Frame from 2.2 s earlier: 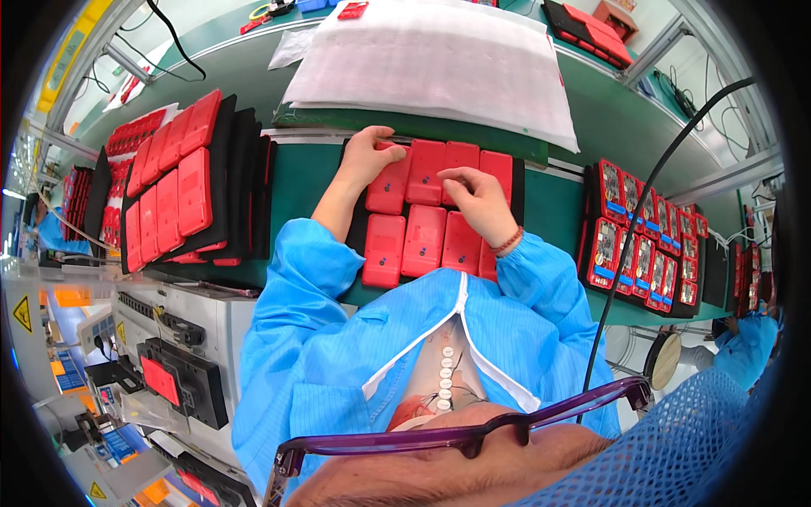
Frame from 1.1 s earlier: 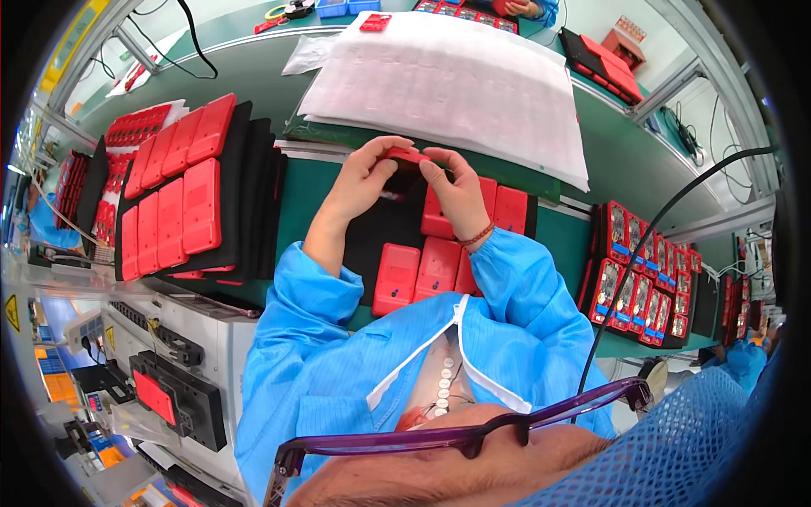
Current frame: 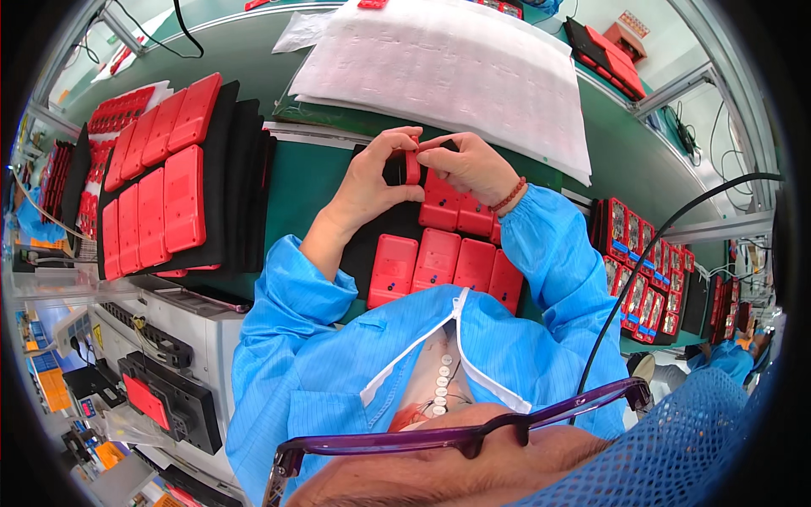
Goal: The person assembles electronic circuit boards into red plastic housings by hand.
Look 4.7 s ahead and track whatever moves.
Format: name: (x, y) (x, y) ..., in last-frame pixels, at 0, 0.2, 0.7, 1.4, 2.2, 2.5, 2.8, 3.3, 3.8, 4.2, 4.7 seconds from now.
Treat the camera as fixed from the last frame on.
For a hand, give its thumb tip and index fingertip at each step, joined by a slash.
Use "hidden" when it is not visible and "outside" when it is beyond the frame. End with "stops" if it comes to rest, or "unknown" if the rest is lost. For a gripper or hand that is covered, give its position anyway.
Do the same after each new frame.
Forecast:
red device housing with circuit board: (411, 167) (409, 167) (414, 168) (417, 167) (417, 164) (420, 164) (422, 164) (425, 165) (426, 161) (428, 160) (431, 156)
left hand: (421, 195)/(414, 145) (417, 194)/(411, 147) (422, 190)/(414, 147) (417, 187)/(415, 146) (424, 184)/(414, 145) (426, 183)/(416, 147) (427, 183)/(418, 148) (428, 183)/(419, 149) (432, 181)/(422, 145) (435, 182)/(417, 141) (441, 179)/(424, 138)
right hand: (424, 155)/(417, 163) (421, 155)/(419, 165) (414, 156)/(418, 171) (414, 154)/(417, 165) (439, 152)/(433, 157) (440, 154)/(446, 168) (439, 156)/(449, 166) (439, 153)/(446, 165) (438, 150)/(451, 161) (446, 156)/(456, 170) (438, 145)/(454, 152)

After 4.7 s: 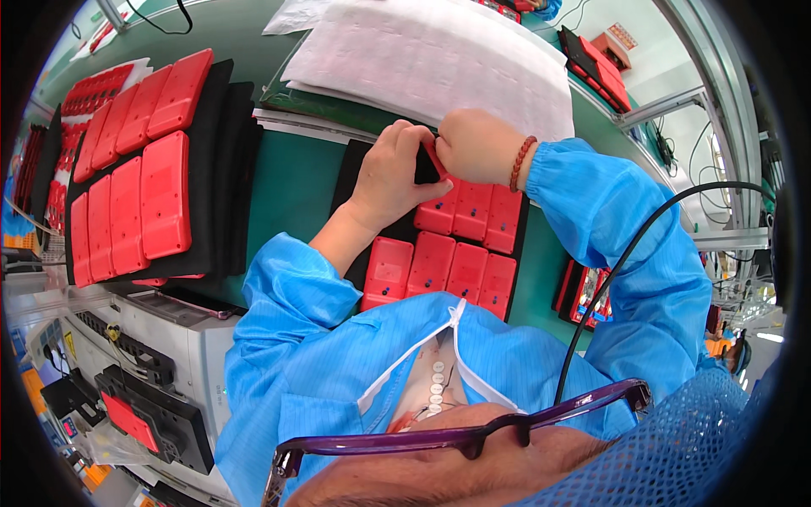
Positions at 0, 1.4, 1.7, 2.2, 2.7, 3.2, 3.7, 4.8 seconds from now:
red device housing with circuit board: (433, 158) (431, 162) (403, 178) (391, 181) (401, 166) (408, 176) (406, 172) (416, 173)
small black pry tool: hidden (453, 136) (444, 139) (424, 154) (430, 137) (420, 132) (423, 134) (439, 151)
left hand: (441, 182)/(429, 139) (441, 185)/(419, 133) (413, 182)/(395, 115) (363, 165)/(385, 112) (411, 197)/(398, 130) (412, 201)/(406, 144) (415, 197)/(407, 144) (422, 194)/(417, 150)
right hand: (442, 148)/(455, 155) (462, 152)/(468, 156) (442, 142)/(432, 141) (419, 158)/(413, 151) (412, 147)/(408, 142) (406, 148)/(401, 140) (408, 152)/(400, 142) (444, 154)/(449, 163)

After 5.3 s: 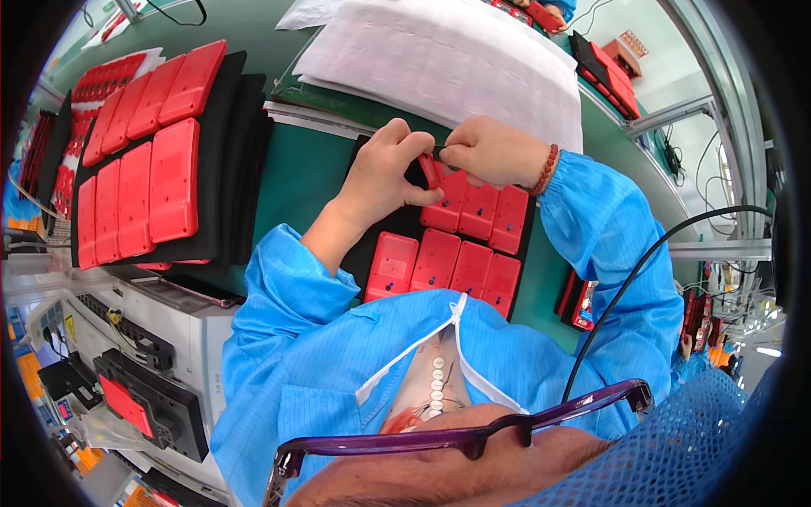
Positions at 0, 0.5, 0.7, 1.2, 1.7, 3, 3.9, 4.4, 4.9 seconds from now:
red device housing with circuit board: (428, 171) (438, 171) (448, 176) (453, 174) (467, 185) (416, 153) (386, 151) (393, 163) (394, 153)
small black pry tool: (438, 153) (445, 157) (451, 162) (467, 174) (477, 175) (467, 169) (426, 169) (424, 152) (414, 154)
left hand: (433, 192)/(428, 149) (439, 191)/(434, 149) (444, 193)/(441, 148) (448, 198)/(447, 143) (459, 202)/(463, 149) (423, 155)/(414, 113) (380, 116)/(382, 99) (383, 141)/(401, 122) (379, 135)/(385, 119)
right hand: (449, 156)/(458, 174) (450, 160)/(463, 179) (461, 171)/(467, 181) (468, 176)/(479, 192) (482, 197)/(489, 206) (469, 163)/(473, 187) (419, 174)/(420, 169) (400, 160)/(412, 132) (391, 158)/(406, 140)

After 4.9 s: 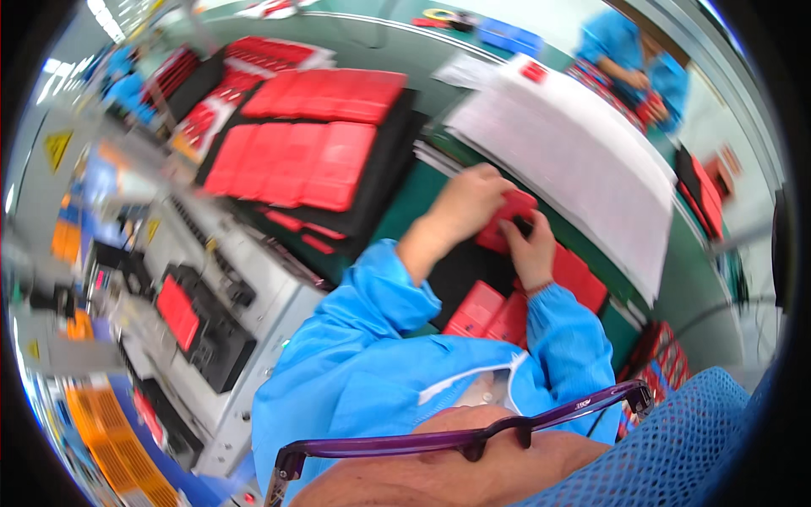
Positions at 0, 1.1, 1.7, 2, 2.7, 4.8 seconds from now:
red device housing with circuit board: (507, 219) (537, 231) (511, 236) (516, 240) (518, 223) (514, 223)
small black pry tool: (522, 226) hidden (538, 228) (538, 226) (534, 201) (536, 214)
left hand: (500, 200)/(508, 188) (543, 224)/(536, 209) (533, 195)/(525, 187) (538, 199)/(531, 193) (522, 184)/(516, 180) (527, 197)/(523, 190)
right hand: (503, 222)/(519, 212) (526, 236)/(530, 217) (547, 235)/(541, 228) (542, 226)/(536, 226) (538, 207)/(537, 203) (534, 218)/(530, 225)

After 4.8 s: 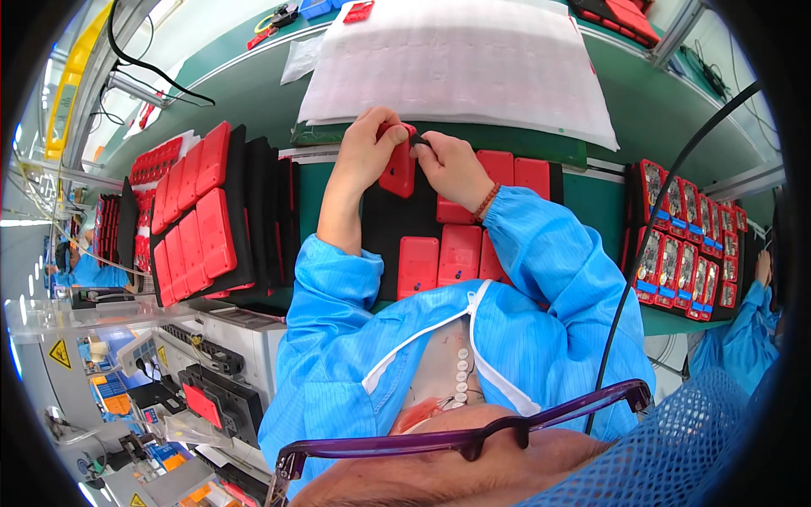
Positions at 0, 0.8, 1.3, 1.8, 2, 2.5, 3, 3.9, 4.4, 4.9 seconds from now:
red device housing with circuit board: (398, 165) (401, 171) (400, 164) (400, 169) (406, 171) (404, 163) (378, 185) stops
red plastic front cover: hidden hidden hidden hidden hidden (386, 181) (376, 183) (359, 146) (372, 58) (349, 45)
small black pry tool: (418, 141) (411, 149) (415, 155) (417, 156) (423, 163) (437, 179) (431, 164) (397, 156) (396, 120) (395, 90)
left hand: (402, 131)/(396, 127) (408, 129)/(395, 127) (408, 127)/(390, 125) (411, 132)/(394, 125) (414, 133)/(405, 129) (391, 136)/(390, 135) (392, 140)/(396, 144) (345, 106)/(368, 90) (338, 106)/(341, 101) (347, 107)/(347, 103)
right hand: (417, 146)/(423, 154) (415, 159)/(423, 163) (415, 165)/(419, 175) (415, 163)/(417, 168) (417, 168)/(418, 173) (436, 191)/(441, 200) (425, 173)/(429, 177) (378, 164)/(389, 173) (385, 62)/(394, 69) (367, 46)/(361, 52)

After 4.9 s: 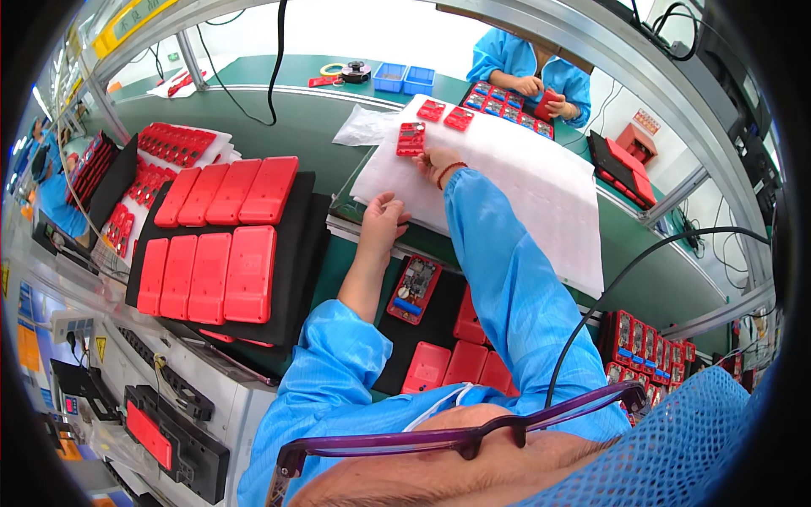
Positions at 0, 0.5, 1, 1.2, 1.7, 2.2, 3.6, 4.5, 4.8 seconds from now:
red device housing: (470, 318) (470, 318) (485, 317) (485, 317) (488, 321) (494, 319) (506, 309) (505, 306) (500, 303)
small black pry tool: (447, 205) (451, 180) (514, 296) (506, 298) (500, 297) (497, 302) (500, 281) (494, 277) (498, 266)
left hand: (397, 202)/(392, 195) (400, 195)/(405, 194) (483, 319)/(469, 277) (481, 311)/(466, 272) (476, 296)/(470, 268) (481, 268)/(493, 259) (478, 310)/(478, 277) stops
right hand: (422, 147)/(415, 150) (446, 186)/(438, 187) (507, 300)/(501, 294) (498, 300)/(493, 289) (496, 303)/(495, 283) (481, 307)/(486, 285) (492, 286)/(493, 299) (502, 279)/(490, 276) (495, 273)/(495, 273)

